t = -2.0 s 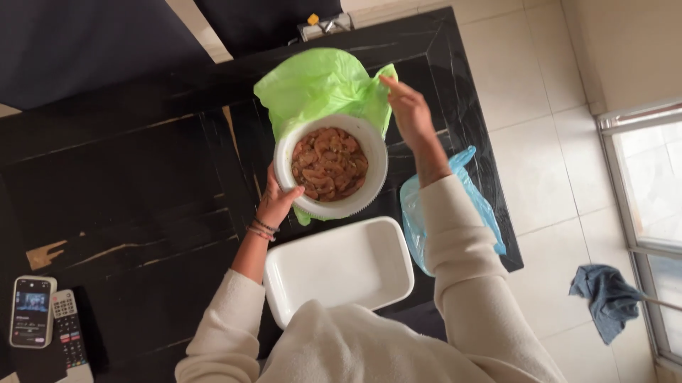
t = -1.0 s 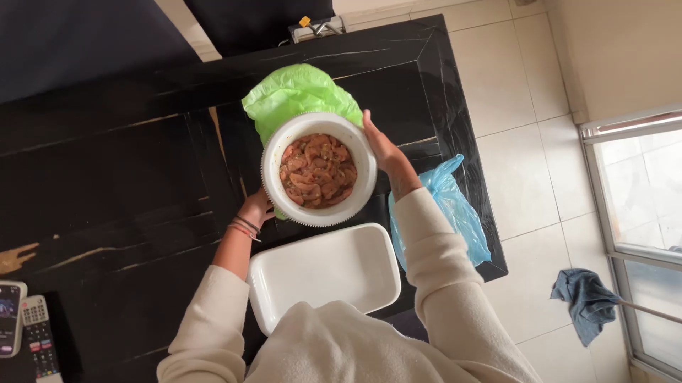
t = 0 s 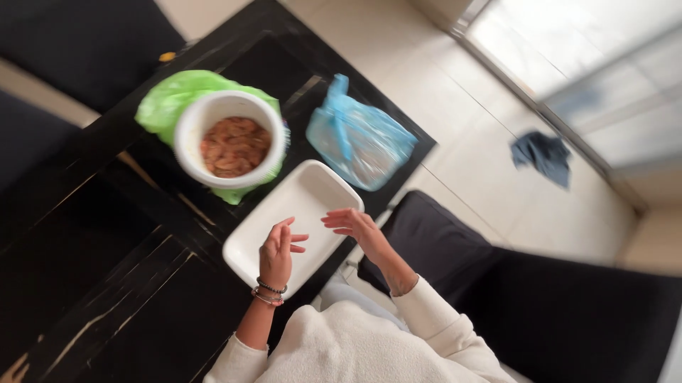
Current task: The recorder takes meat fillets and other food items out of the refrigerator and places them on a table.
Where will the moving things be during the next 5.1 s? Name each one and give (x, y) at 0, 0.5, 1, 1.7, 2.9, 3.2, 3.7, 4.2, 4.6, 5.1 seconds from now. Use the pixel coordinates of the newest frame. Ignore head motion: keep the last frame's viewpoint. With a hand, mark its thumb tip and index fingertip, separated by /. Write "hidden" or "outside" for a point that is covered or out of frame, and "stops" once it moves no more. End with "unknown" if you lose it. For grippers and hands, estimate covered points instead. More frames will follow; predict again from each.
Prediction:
left hand: (286, 224)/(297, 219) (415, 371)/(421, 364) outside outside outside outside outside outside outside outside
right hand: (352, 208)/(329, 213) outside/(439, 364) outside outside outside outside outside outside outside outside

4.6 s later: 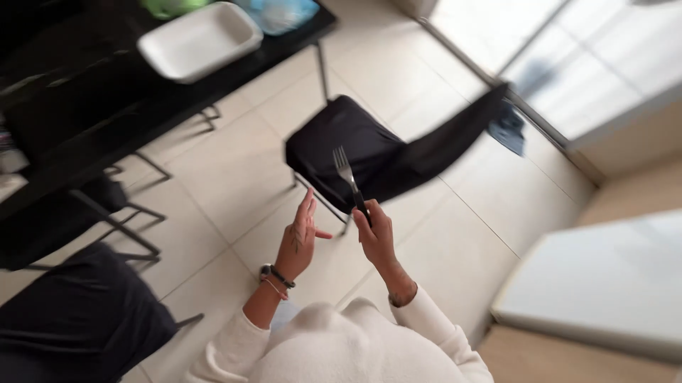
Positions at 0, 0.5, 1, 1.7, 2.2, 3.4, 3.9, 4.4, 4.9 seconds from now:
black-handled fork: (354, 188) (191, 122) (145, 37) (158, 30) (140, 118) (30, 126) stops
blue plastic bag: (277, 13) (277, 13) (277, 13) (284, 12) outside (61, 73) (50, 63) (66, 64) (70, 68)
left hand: (309, 221)/(309, 187) (193, 132)/(197, 127) (155, 52)/(163, 58) (167, 44)/(173, 49) (152, 126)/(151, 134) (77, 111)/(71, 110) (73, 95)/(66, 98) (96, 95)/(94, 99) (105, 103)/(98, 101)
right hand: (357, 210)/(352, 216) (206, 150)/(217, 153) (270, 49)/(275, 57) (296, 47)/(298, 43) (311, 34)/(309, 19) (79, 107)/(79, 103) (76, 95)/(74, 93) (91, 84)/(84, 81) (104, 86)/(100, 86)

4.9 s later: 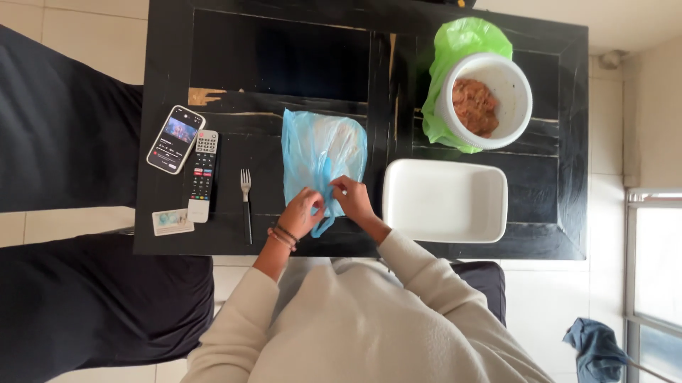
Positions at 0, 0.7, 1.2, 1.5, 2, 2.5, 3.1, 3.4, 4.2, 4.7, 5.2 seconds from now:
blue plastic bag: (323, 160) (328, 157) (333, 154) (331, 156) (336, 157) (337, 155) (329, 155) (330, 156) (334, 156) (339, 162) (333, 169)
left hand: (323, 210)/(319, 207) (315, 204)/(313, 198) (334, 213)/(322, 201) (336, 211)/(331, 204) (334, 205)/(340, 198) (329, 189)/(326, 188) (318, 192)/(325, 175) (308, 169)/(305, 163) (328, 185)/(317, 171) (319, 177)/(318, 179) (293, 167)/(293, 156)
right hand: (335, 189)/(331, 185) (333, 195)/(330, 187) (345, 186)/(342, 191) (365, 169)/(361, 171) (341, 214)/(352, 201) (348, 197)/(356, 198) (339, 196)/(346, 168) (370, 195)/(363, 199) (420, 194)/(398, 180) (367, 221)/(369, 223) (337, 212)/(340, 210)

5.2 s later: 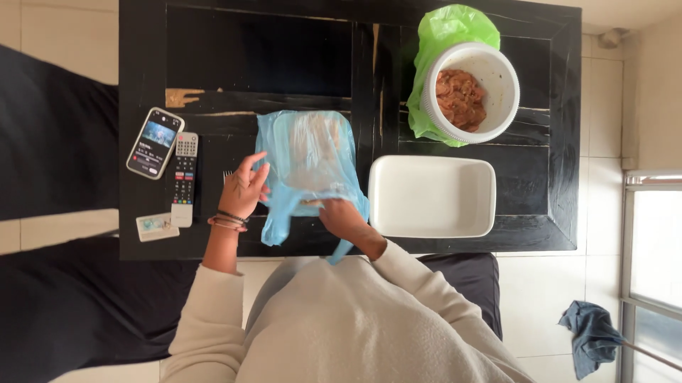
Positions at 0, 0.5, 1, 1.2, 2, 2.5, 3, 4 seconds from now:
blue plastic bag: (309, 168) (308, 168) (303, 179) (295, 176) (233, 124) (183, 141) (162, 158) (88, 26)
pale green tray of breaded fillets: (315, 162) (315, 159) (305, 163) (293, 158) (290, 144) (325, 133) (326, 118) (331, 111)
left hand: (268, 168)/(269, 156) (271, 131)/(269, 137) (265, 167)/(262, 177) (258, 173)/(254, 177) (161, 110)/(167, 117) (97, 178)/(115, 176) (77, 198)/(86, 192) outside
right hand: (319, 210)/(322, 207) (337, 214)/(335, 216) (341, 211)/(335, 206) (338, 202)/(333, 200) (343, 168)/(335, 152) (383, 136)/(365, 129) (373, 113)/(365, 116) (329, 156)/(331, 146)

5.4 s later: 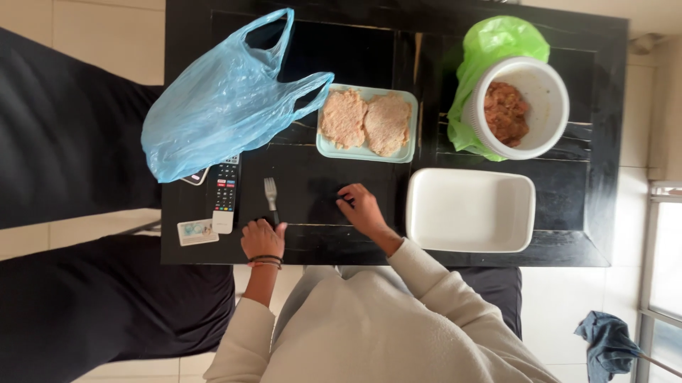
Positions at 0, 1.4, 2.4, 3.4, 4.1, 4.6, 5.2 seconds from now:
black-handled fork: (274, 211) (326, 211) (304, 295) hidden hidden hidden hidden
pale green tray of breaded fillets: (367, 123) (368, 140) (345, 256) hidden hidden hidden hidden
left hand: (287, 225)/(264, 229) (330, 230)/(323, 226) outside outside outside outside outside
right hand: (340, 202)/(341, 194) (360, 189)/(351, 168) (243, 379)/(221, 371) outside outside outside outside

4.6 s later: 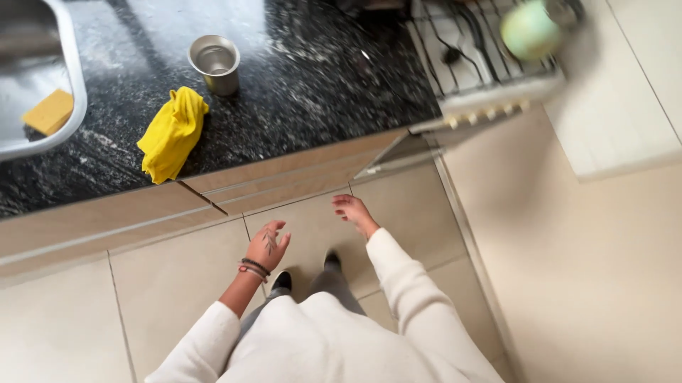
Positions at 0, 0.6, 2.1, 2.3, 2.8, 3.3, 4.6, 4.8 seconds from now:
wooden drawer: (288, 189) (303, 181) (301, 216) (301, 216) (294, 195) hidden hidden hidden
small bag of breadcrumbs: hidden hidden (293, 241) (292, 241) (267, 220) (225, 247) outside outside
left hand: (288, 234)/(283, 224) (310, 223)/(301, 224) (317, 265)/(325, 266) (327, 268)/(320, 267) (321, 237)/(313, 237) (231, 267)/(222, 266) outside outside
right hand: (333, 204)/(333, 198) (323, 163)/(325, 161) (298, 241)/(292, 242) (297, 235)/(296, 236) (279, 207)/(276, 209) (227, 235)/(224, 240) outside outside

